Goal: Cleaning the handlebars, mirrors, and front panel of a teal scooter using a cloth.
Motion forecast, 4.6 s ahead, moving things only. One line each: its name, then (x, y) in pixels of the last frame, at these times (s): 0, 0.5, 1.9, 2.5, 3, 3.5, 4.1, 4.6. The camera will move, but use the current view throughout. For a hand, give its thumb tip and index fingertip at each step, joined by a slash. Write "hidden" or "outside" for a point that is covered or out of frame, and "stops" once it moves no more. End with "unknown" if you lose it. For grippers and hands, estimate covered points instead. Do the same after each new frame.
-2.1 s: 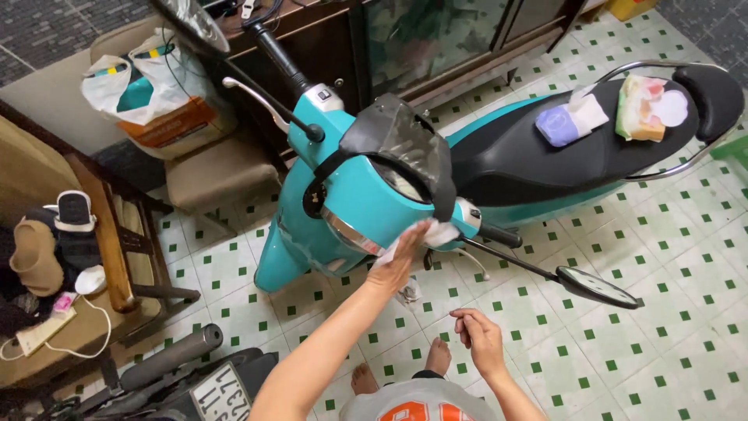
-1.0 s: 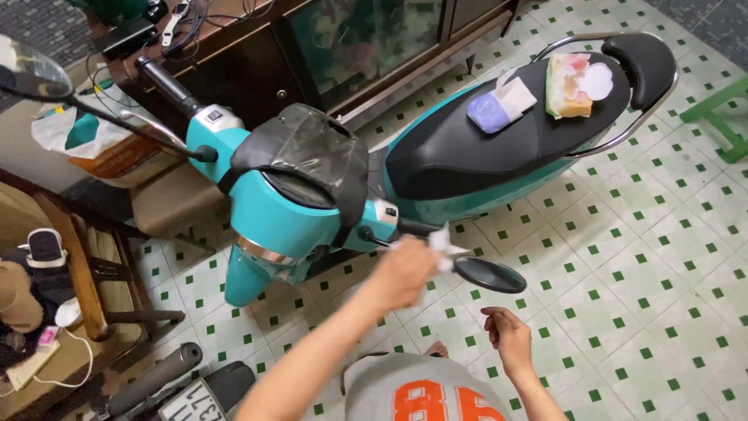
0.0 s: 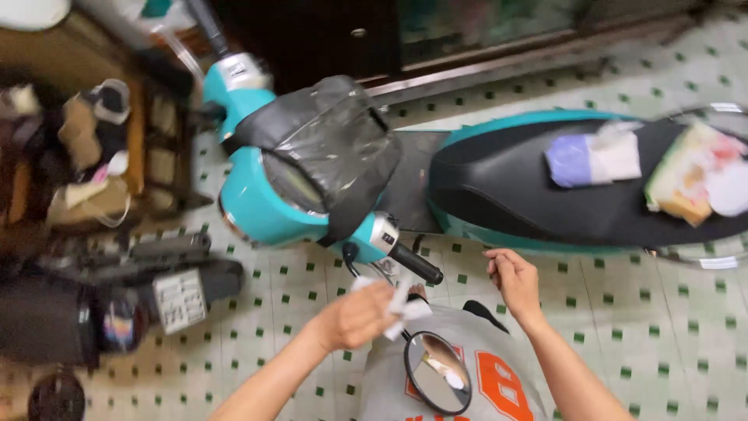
white wet wipe: (400, 304) (324, 261) (387, 221) (374, 236) (430, 264) (426, 265) (371, 290) (389, 277)
left hand: (400, 321)/(403, 314) (362, 250)/(349, 245) (420, 228)/(395, 220) (405, 254)/(386, 237) (457, 287)/(432, 266) (460, 282)/(440, 266) (370, 311)/(355, 297) (386, 281)/(393, 289)
right hand: (500, 257)/(484, 260) (503, 262)/(490, 268) (459, 222)/(449, 224) (496, 215)/(482, 216) (492, 231)/(477, 237) (458, 269)/(446, 273) (467, 277)/(455, 280) (484, 285)/(472, 287)

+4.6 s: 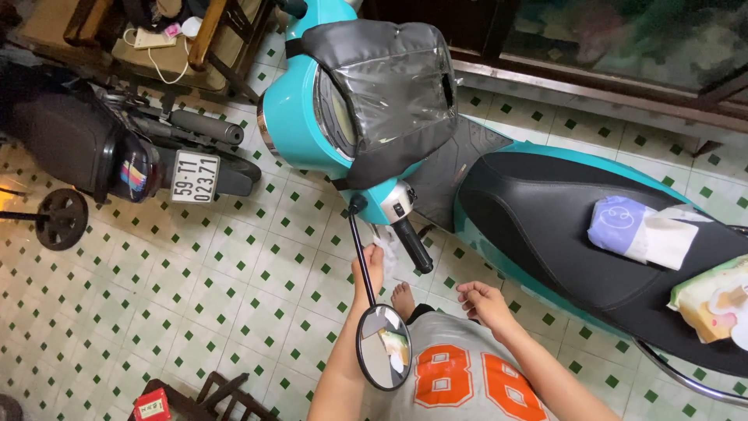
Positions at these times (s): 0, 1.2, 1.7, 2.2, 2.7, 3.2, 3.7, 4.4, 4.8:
white wet wipe: (385, 246) (381, 242) (385, 249) (382, 248) (387, 281) (387, 306) (378, 255) (382, 257) (360, 233)
left hand: (380, 248)/(383, 258) (370, 221)/(369, 228) (383, 245)/(380, 248) (383, 240)/(381, 234) (391, 268)/(397, 265) (383, 290)/(371, 290) (386, 257)/(380, 263) (380, 260)/(380, 272) (363, 231)/(365, 229)
right hand: (468, 295)/(456, 292) (472, 299)/(461, 296) (480, 301)/(469, 298) (487, 309)/(474, 305) (494, 307)/(481, 302) (419, 311)/(409, 303) (442, 302)/(429, 295) (459, 292)/(447, 285) (459, 293)/(448, 287)

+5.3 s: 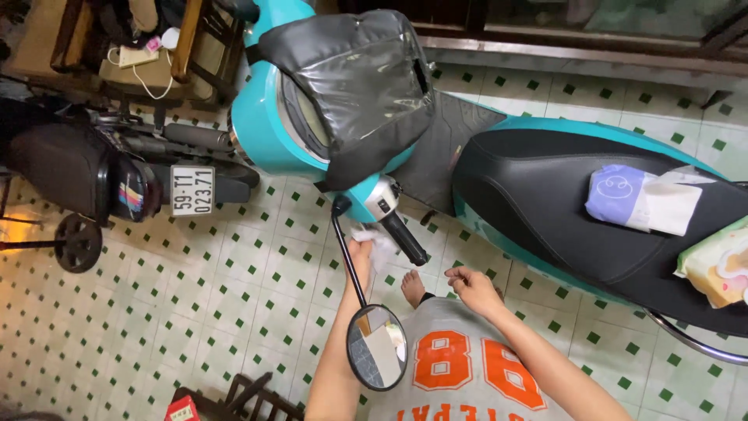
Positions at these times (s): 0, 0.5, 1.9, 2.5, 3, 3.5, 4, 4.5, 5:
white wet wipe: (374, 242) (364, 228) (327, 204) (382, 211) (371, 234) (336, 212) (384, 230) (405, 179) (485, 222)
left hand: (369, 241)/(368, 232) (358, 210)/(364, 213) (351, 205)/(350, 194) (403, 218)/(382, 201) (383, 246)/(383, 244) (363, 221)/(358, 194) (406, 244)/(380, 218) (435, 206)/(408, 194) (466, 228)/(465, 226)
right hand: (456, 282)/(445, 275) (463, 288)/(453, 280) (465, 287)/(455, 282) (472, 285)/(461, 280) (476, 288)/(466, 285) (476, 288)/(464, 286) (456, 280)/(444, 277) (517, 291)/(504, 286) (486, 268)/(478, 258)

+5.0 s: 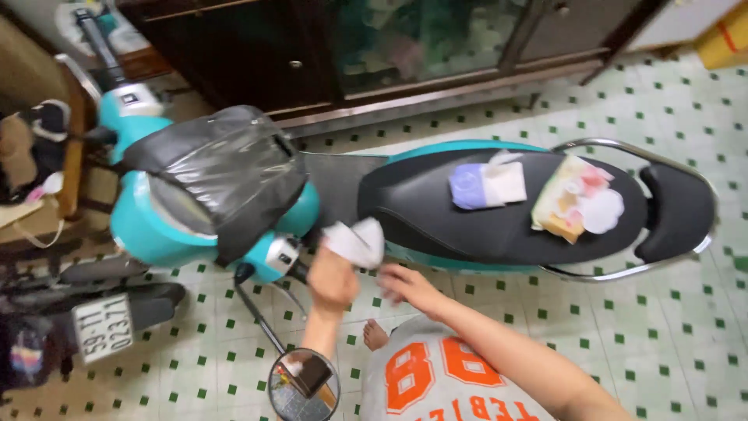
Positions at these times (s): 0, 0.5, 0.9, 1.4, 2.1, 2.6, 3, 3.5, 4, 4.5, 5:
white wet wipe: (355, 242) (576, 222) (661, 207) (562, 176) hidden hidden hidden hidden hidden hidden hidden
left hand: (341, 252)/(343, 251) (400, 300)/(410, 289) (375, 315)/(385, 307) (365, 331)/(374, 321) (343, 378)/(347, 367) (344, 391)/(350, 381) (350, 369)/(357, 356) (346, 389)/(353, 374) (378, 350)/(384, 338) (512, 207)/(485, 192) (484, 206)/(482, 192)
right hand: (386, 282)/(380, 277) (566, 219)/(570, 207) (678, 204)/(668, 204) (571, 187)/(578, 205) (414, 289)/(419, 297) (417, 265)/(402, 252) (499, 183)/(500, 173) (499, 181)/(502, 178) (500, 180)/(501, 171) (501, 180)/(498, 170) (506, 188)/(500, 171)

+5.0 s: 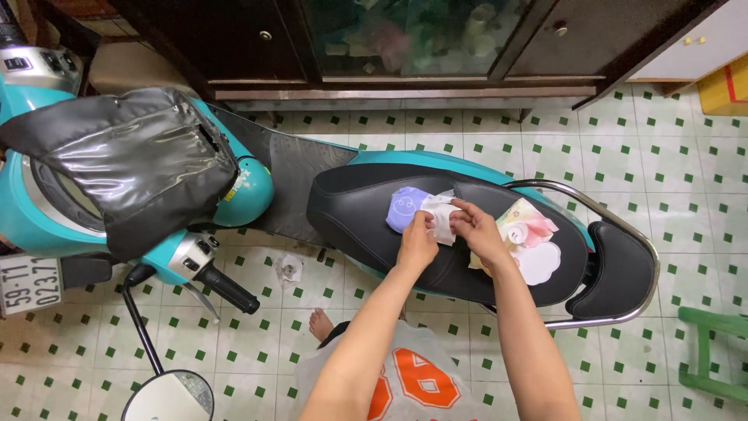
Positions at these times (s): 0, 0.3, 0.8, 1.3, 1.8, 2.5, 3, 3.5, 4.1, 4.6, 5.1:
white dry tissue: (441, 218) (436, 219) (399, 255) (243, 385) outside outside (1, 172) outside (16, 191) (126, 238) (105, 227)
left hand: (429, 234)/(430, 220) (418, 225)/(424, 217) (361, 240)/(363, 238) outside/(204, 377) outside outside outside outside outside/(1, 177) (119, 224)/(112, 236) (84, 211)/(88, 221)
right hand: (454, 221)/(452, 200) (440, 245)/(450, 203) (448, 238)/(436, 220) (270, 378)/(264, 366) outside (7, 406)/(36, 395) (105, 386)/(113, 367) outside/(26, 365) (37, 373)/(56, 357) outside/(14, 366) (14, 369)/(37, 357)

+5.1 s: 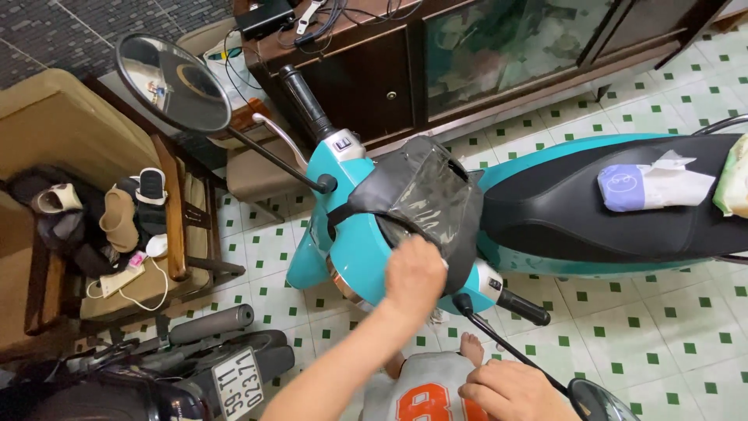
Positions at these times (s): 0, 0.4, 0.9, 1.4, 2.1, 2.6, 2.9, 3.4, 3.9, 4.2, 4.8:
white dry tissue: (442, 263) (403, 305) (365, 253) (380, 317) hidden hidden hidden (373, 236) (344, 288) (356, 304) (431, 296)
left hand: (415, 255)/(423, 262) (405, 300)/(392, 313) (359, 245)/(359, 256) (373, 321)/(373, 312) (307, 308)/(311, 313) (293, 285)/(295, 294) (285, 265)/(285, 274) (285, 262)/(286, 270) (290, 271)/(290, 280) (289, 275)/(291, 285) (299, 279)/(300, 289)
right hand: (457, 410)/(461, 396) (437, 399)/(440, 395) (430, 368)/(408, 374) (390, 328)/(381, 308) (347, 239)/(334, 252) (352, 232)/(343, 245) (335, 241)/(334, 252) (366, 242)/(366, 246) (348, 289)/(350, 287) (365, 309)/(362, 305) (437, 307)/(424, 303)

